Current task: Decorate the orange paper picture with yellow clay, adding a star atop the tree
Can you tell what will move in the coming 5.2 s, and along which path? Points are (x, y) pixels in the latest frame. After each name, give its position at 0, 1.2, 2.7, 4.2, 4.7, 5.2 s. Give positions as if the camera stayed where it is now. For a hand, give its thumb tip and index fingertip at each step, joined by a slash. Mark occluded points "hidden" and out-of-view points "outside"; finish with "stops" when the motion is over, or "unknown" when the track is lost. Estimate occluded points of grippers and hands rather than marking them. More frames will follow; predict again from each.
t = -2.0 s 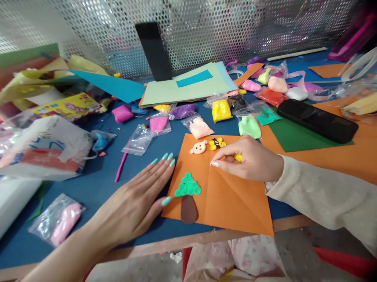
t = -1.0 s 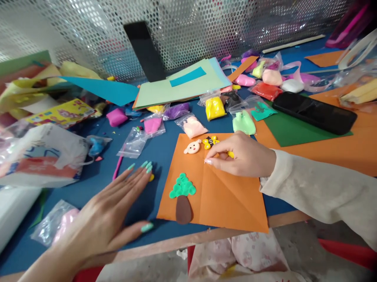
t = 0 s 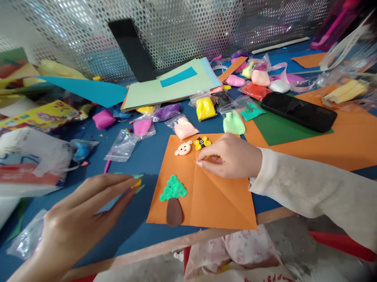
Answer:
yellow clay piece (ball, disc, then star): (137, 184) hidden (138, 175) (141, 172) hidden hidden
left hand: (124, 193)/(137, 178) (136, 211)/(147, 182) (129, 189)/(137, 169) (131, 184)/(145, 169) (143, 203)/(151, 171) (140, 208)/(153, 179)
right hand: (201, 161)/(200, 165) (201, 164)/(204, 169) (201, 164)/(206, 170) (201, 166)/(209, 172) (201, 167)/(211, 172) (201, 165)/(207, 171)

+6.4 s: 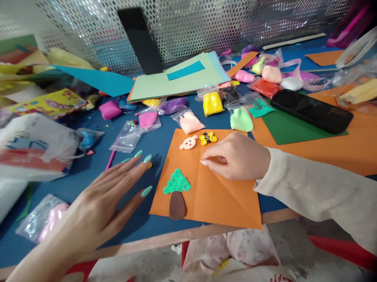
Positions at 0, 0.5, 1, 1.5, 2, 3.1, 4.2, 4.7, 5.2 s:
left hand: (140, 191)/(148, 162) (141, 200)/(149, 167) (132, 198)/(137, 165) (136, 199)/(143, 165) (139, 198)/(138, 159) (143, 200)/(141, 158) (145, 199)/(147, 159) (147, 202)/(140, 157) (140, 198)/(137, 156)

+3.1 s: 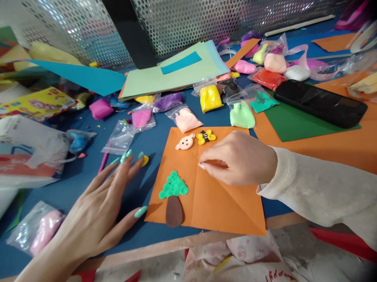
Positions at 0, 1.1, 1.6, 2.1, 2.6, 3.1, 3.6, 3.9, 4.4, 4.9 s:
left hand: (137, 205)/(131, 162) (140, 204)/(139, 162) (141, 208)/(130, 160) (134, 203)/(126, 160) (140, 207)/(137, 161) (139, 199)/(142, 160) (135, 201)/(137, 160) (141, 201)/(141, 160) (137, 198)/(134, 157) (140, 191)/(125, 152)

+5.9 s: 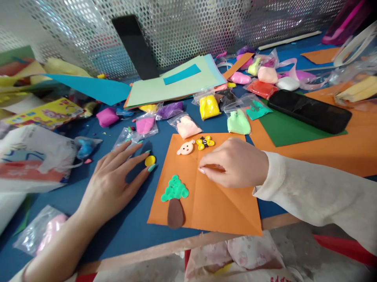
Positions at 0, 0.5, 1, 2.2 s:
yellow clay piece (ball, disc, then star): (150, 161) (152, 167) (195, 165) (186, 166)
empty clear plastic bag: (126, 139) (138, 156) (136, 146) (136, 146)
left hand: (147, 167)/(150, 155) (152, 165)/(150, 152) (188, 172)/(187, 157) (188, 200)/(184, 185)
right hand: (205, 167)/(211, 173) (197, 170)/(202, 174) (191, 169)/(215, 178) (186, 175)/(204, 182)

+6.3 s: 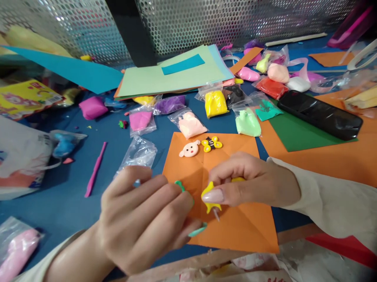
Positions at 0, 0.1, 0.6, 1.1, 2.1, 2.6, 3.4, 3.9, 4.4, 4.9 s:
yellow clay piece (ball, disc, then star): (211, 197) (211, 209) (214, 224) (204, 204) (205, 172) (203, 177) (201, 170) stops
spare lump of yellow clay: (237, 180) (237, 186) (238, 196) (247, 184) hidden hidden hidden hidden hidden hidden
left hand: (194, 220)/(189, 206) (198, 222)/(194, 208) (208, 234)/(198, 220) (197, 221)/(190, 211) (200, 183)/(201, 169) (195, 179)/(194, 177) (186, 170)/(192, 174) (188, 171)/(193, 177) (191, 173)/(195, 180) (195, 190)/(194, 182)
right hand: (199, 205)/(231, 214) (201, 213)/(235, 221) (204, 221)/(234, 238) (220, 190)/(203, 189) (212, 172)/(228, 183) (211, 176)/(220, 181) (213, 172)/(222, 180) (216, 172)/(225, 184) stops

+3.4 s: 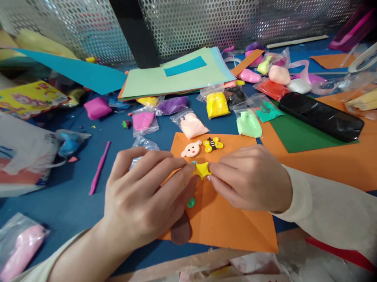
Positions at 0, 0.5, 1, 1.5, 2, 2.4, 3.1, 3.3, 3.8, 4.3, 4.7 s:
yellow clay piece (ball, disc, then star): (202, 170) (202, 169) (203, 170) (204, 171) (204, 171) (203, 179) stops
left hand: (188, 170)/(193, 174) (190, 171)/(194, 177) (193, 173)/(196, 180) (196, 189)/(196, 182) (188, 181)/(194, 184) (190, 202)/(197, 183) (195, 212)/(202, 195) (196, 203)/(199, 193) (190, 182)/(195, 187) (199, 191)/(209, 176) (198, 185)/(206, 176)

